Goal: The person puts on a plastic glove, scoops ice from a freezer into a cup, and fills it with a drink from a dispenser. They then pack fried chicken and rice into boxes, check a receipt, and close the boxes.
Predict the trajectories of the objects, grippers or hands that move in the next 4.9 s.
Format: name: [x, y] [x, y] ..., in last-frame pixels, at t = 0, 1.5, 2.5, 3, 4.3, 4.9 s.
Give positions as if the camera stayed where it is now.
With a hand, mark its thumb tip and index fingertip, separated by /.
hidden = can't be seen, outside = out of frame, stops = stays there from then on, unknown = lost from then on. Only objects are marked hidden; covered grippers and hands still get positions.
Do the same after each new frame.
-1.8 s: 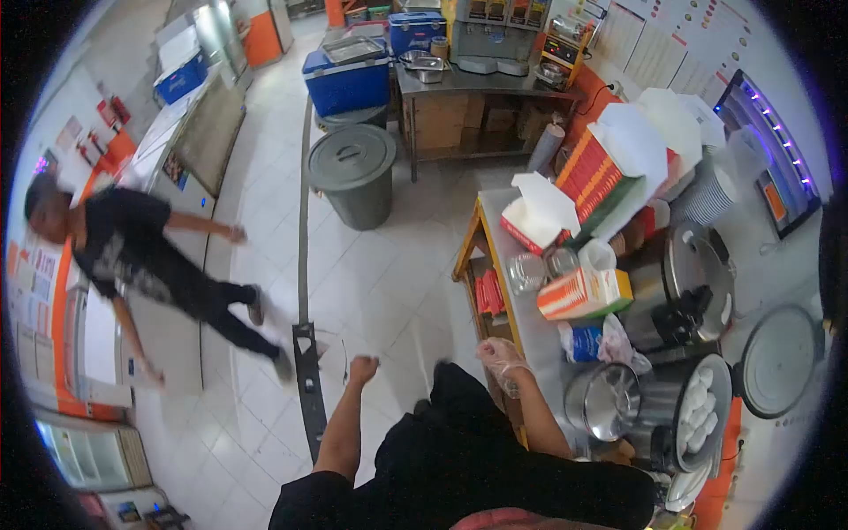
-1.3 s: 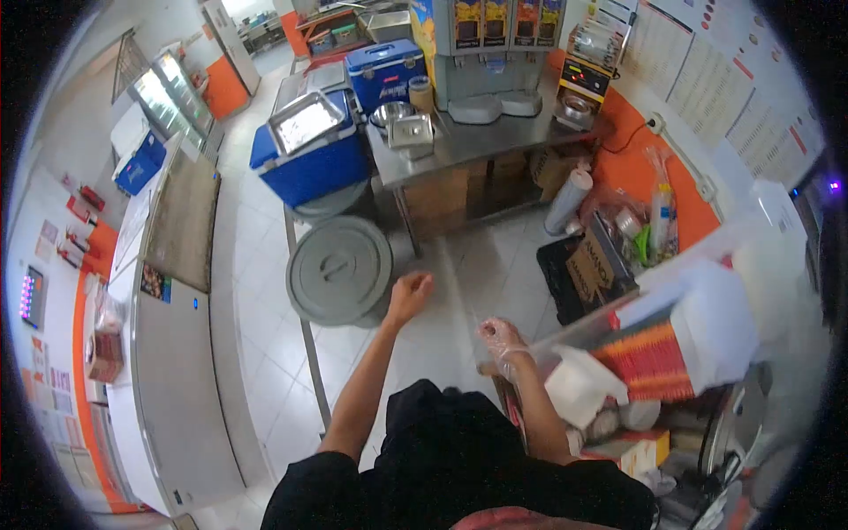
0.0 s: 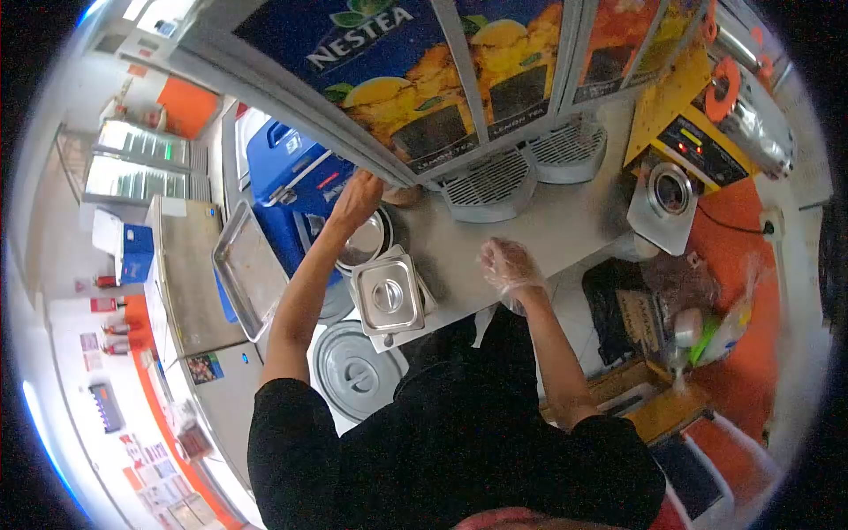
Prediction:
small blue cooler lid: [281, 152] [281, 152] [269, 82] [280, 85] [292, 148] [292, 148]
left hand: [378, 187]/[391, 170] [325, 209]/[314, 193] [223, 86]/[207, 81] [208, 87]/[197, 97] [250, 213]/[245, 198] [485, 286]/[483, 272]
right hand: [481, 265]/[487, 253] [454, 291]/[472, 264] [424, 282]/[442, 267] [449, 292]/[464, 277] [406, 239]/[407, 241] [494, 256]/[495, 241]

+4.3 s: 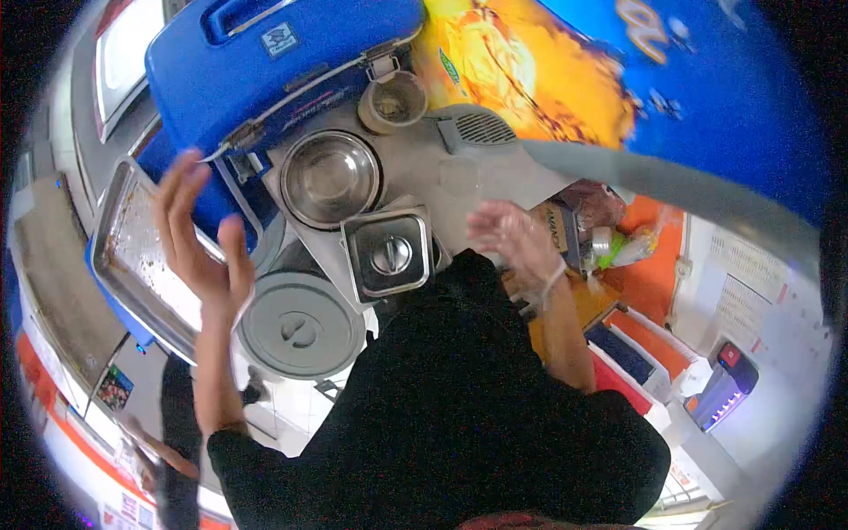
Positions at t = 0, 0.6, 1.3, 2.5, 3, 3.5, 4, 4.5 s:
clear plastic cup: [458, 176] [458, 176] [458, 176] [458, 176] [462, 171] [464, 257] [335, 412] [363, 464]
left hand: [242, 209]/[203, 168] [558, 254]/[565, 245] [575, 275]/[567, 271] [509, 283]/[501, 281] [439, 362]/[426, 362] [431, 426]/[433, 426] [500, 455]/[499, 453] [524, 472]/[532, 477]
right hand: [504, 214]/[479, 207] [560, 224]/[547, 202] [567, 283]/[567, 255] [589, 324]/[568, 293] [493, 238]/[486, 205] [471, 335]/[444, 311] [372, 439]/[353, 437] [346, 463]/[328, 463]

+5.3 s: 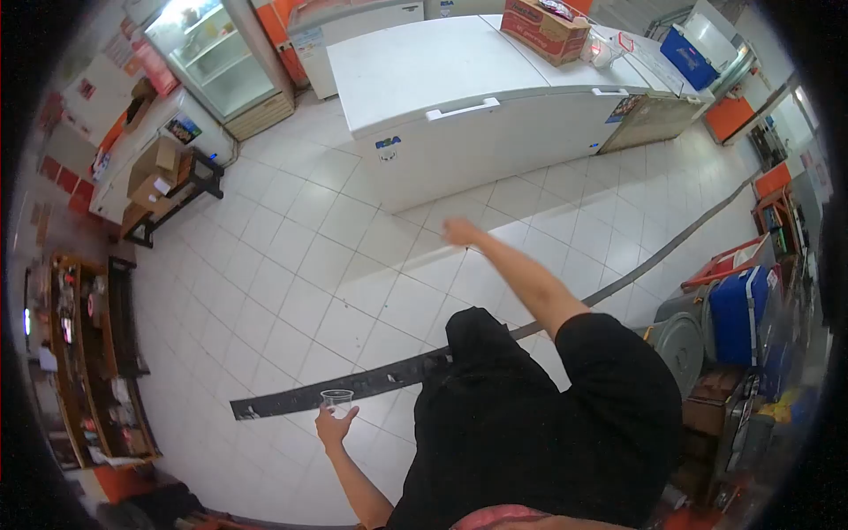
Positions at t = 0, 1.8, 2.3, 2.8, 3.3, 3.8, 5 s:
clear plastic cup: [337, 403] [358, 141] [398, 126] [391, 119] [384, 112] [380, 116] [395, 112]
white chest freezer lid: [431, 66] outside [439, 0] stops
metal ice scoop: hidden [369, 34] [381, 80] [371, 57] [369, 47] [367, 37] [369, 50]
left hand: [359, 409]/[326, 402] [370, 100]/[349, 114] [400, 86]/[381, 104] [391, 80]/[375, 98] [379, 74]/[368, 94] [376, 80]/[364, 102] [385, 82]/[387, 88]
right hand: [439, 239]/[444, 229] outside [395, 86]/[395, 89] [376, 70]/[378, 70] [373, 82]/[374, 89] [382, 44]/[383, 47] [385, 53]/[384, 56]

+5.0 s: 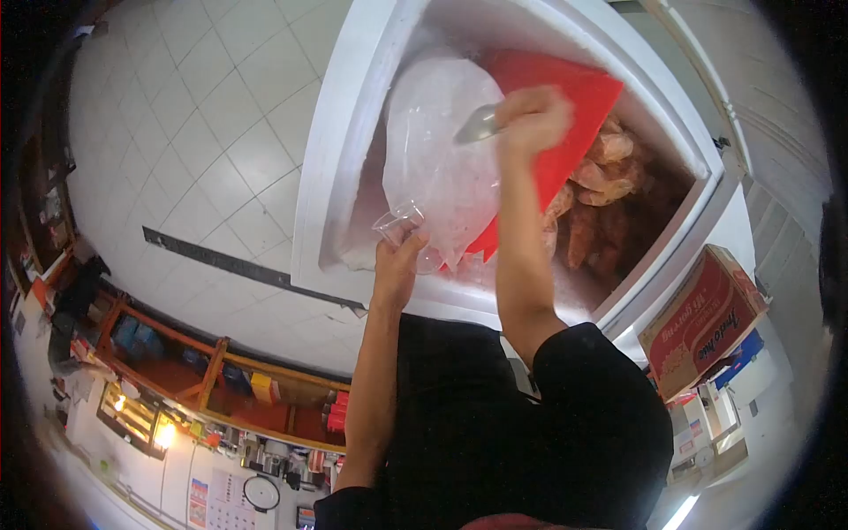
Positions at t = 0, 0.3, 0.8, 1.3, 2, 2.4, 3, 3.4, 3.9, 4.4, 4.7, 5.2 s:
clear plastic cup: [404, 235] [406, 227] [402, 225] [402, 235] [395, 244] [471, 218] [382, 311] [466, 279] [435, 288] [426, 329] [431, 323] [482, 258]
metal ice scoop: [480, 125] [481, 135] [460, 147] [467, 158] [477, 174] [471, 251] [490, 231] [499, 222] [502, 231] [467, 217] [456, 213] [497, 338]
left hand: [423, 229]/[423, 214] [425, 223]/[426, 209] [421, 230]/[424, 208] [412, 236]/[419, 216] [422, 268]/[394, 224] [493, 229]/[452, 188] [417, 301]/[370, 285] [476, 285]/[449, 251] [460, 282]/[415, 262] [452, 324]/[407, 306] [460, 321]/[417, 301] [508, 259]/[464, 234]
right hand: [539, 91]/[521, 106] [486, 110]/[484, 124] [496, 114]/[488, 126] [473, 176]/[475, 170] [494, 162]/[508, 160] [526, 243]/[533, 240] [471, 188]/[478, 179] [536, 176]/[549, 170] [546, 190]/[537, 180] [478, 160]/[479, 146] [467, 184]/[477, 174] [563, 234]/[574, 221]

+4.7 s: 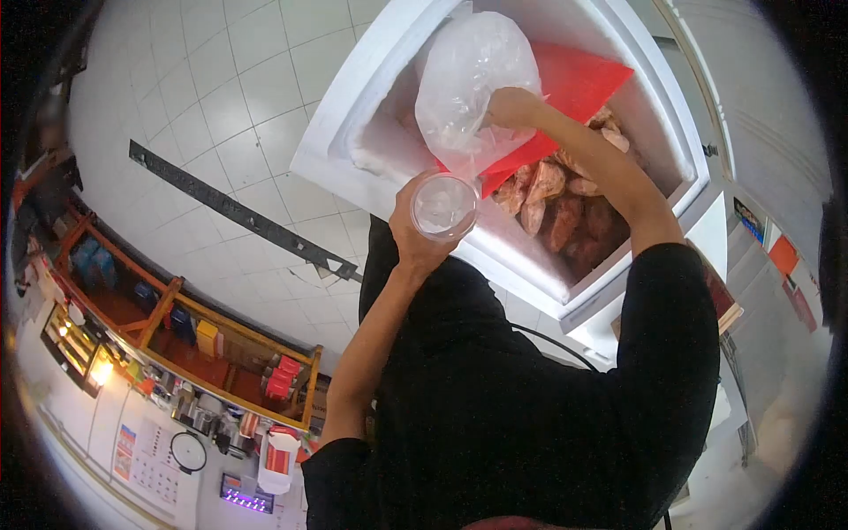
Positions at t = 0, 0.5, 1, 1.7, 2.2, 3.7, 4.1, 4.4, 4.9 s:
clear plastic cup: [444, 207] [505, 155] [480, 145] [477, 147] [486, 145] [309, 419] [329, 447] [333, 457] [355, 467]
metal ice scoop: [480, 126] [547, 140] [584, 115] [510, 127] [543, 157] hidden hidden hidden hidden
left hand: [472, 213]/[438, 176] [526, 164]/[495, 125] [504, 159]/[467, 116] [506, 164]/[465, 111] [508, 164]/[483, 110] [323, 422]/[292, 416] [330, 446]/[319, 448] [331, 455]/[331, 458] [349, 466]/[357, 468]
right hand: [487, 118]/[496, 114] [585, 134]/[594, 128] [620, 155]/[628, 160] [545, 159]/[551, 170] [582, 173]/[600, 179] [300, 341]/[291, 326] [303, 359]/[300, 350] [303, 338]/[301, 332] [314, 420]/[311, 417]

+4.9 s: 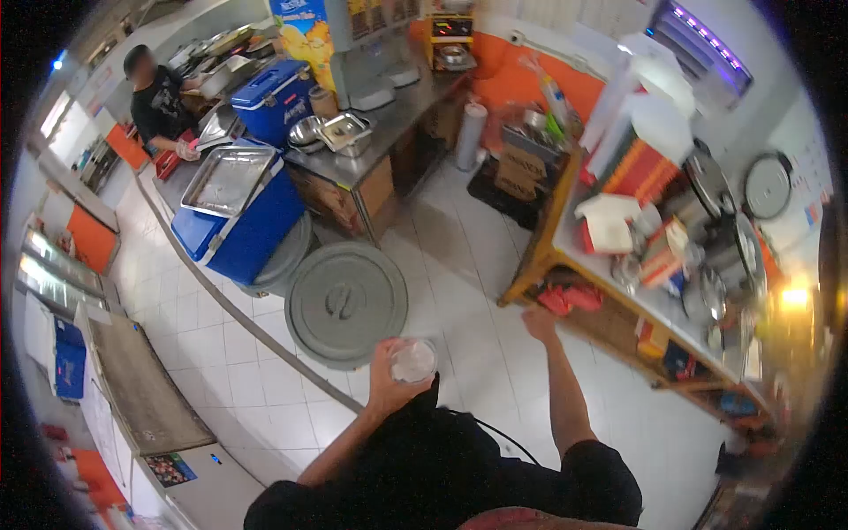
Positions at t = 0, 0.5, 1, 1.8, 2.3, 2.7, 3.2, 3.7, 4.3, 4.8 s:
clear plastic cup: [412, 362] [390, 157] [409, 98] [419, 70] [411, 77] [401, 67] stops
small clear cup: hidden hidden [404, 53] [373, 55] [372, 53] [374, 50] [374, 51] [373, 54] stops
left hand: [431, 380]/[409, 345] [410, 160]/[378, 152] [425, 96]/[391, 99] [428, 66]/[407, 73] [422, 72]/[398, 80] [415, 61]/[387, 69] stops
right hand: [524, 316]/[528, 318] [410, 117]/[412, 118] [398, 56]/[403, 46] [365, 56]/[371, 59] [366, 53]/[367, 53] [366, 50]/[366, 51] [366, 52]/[365, 51] stops

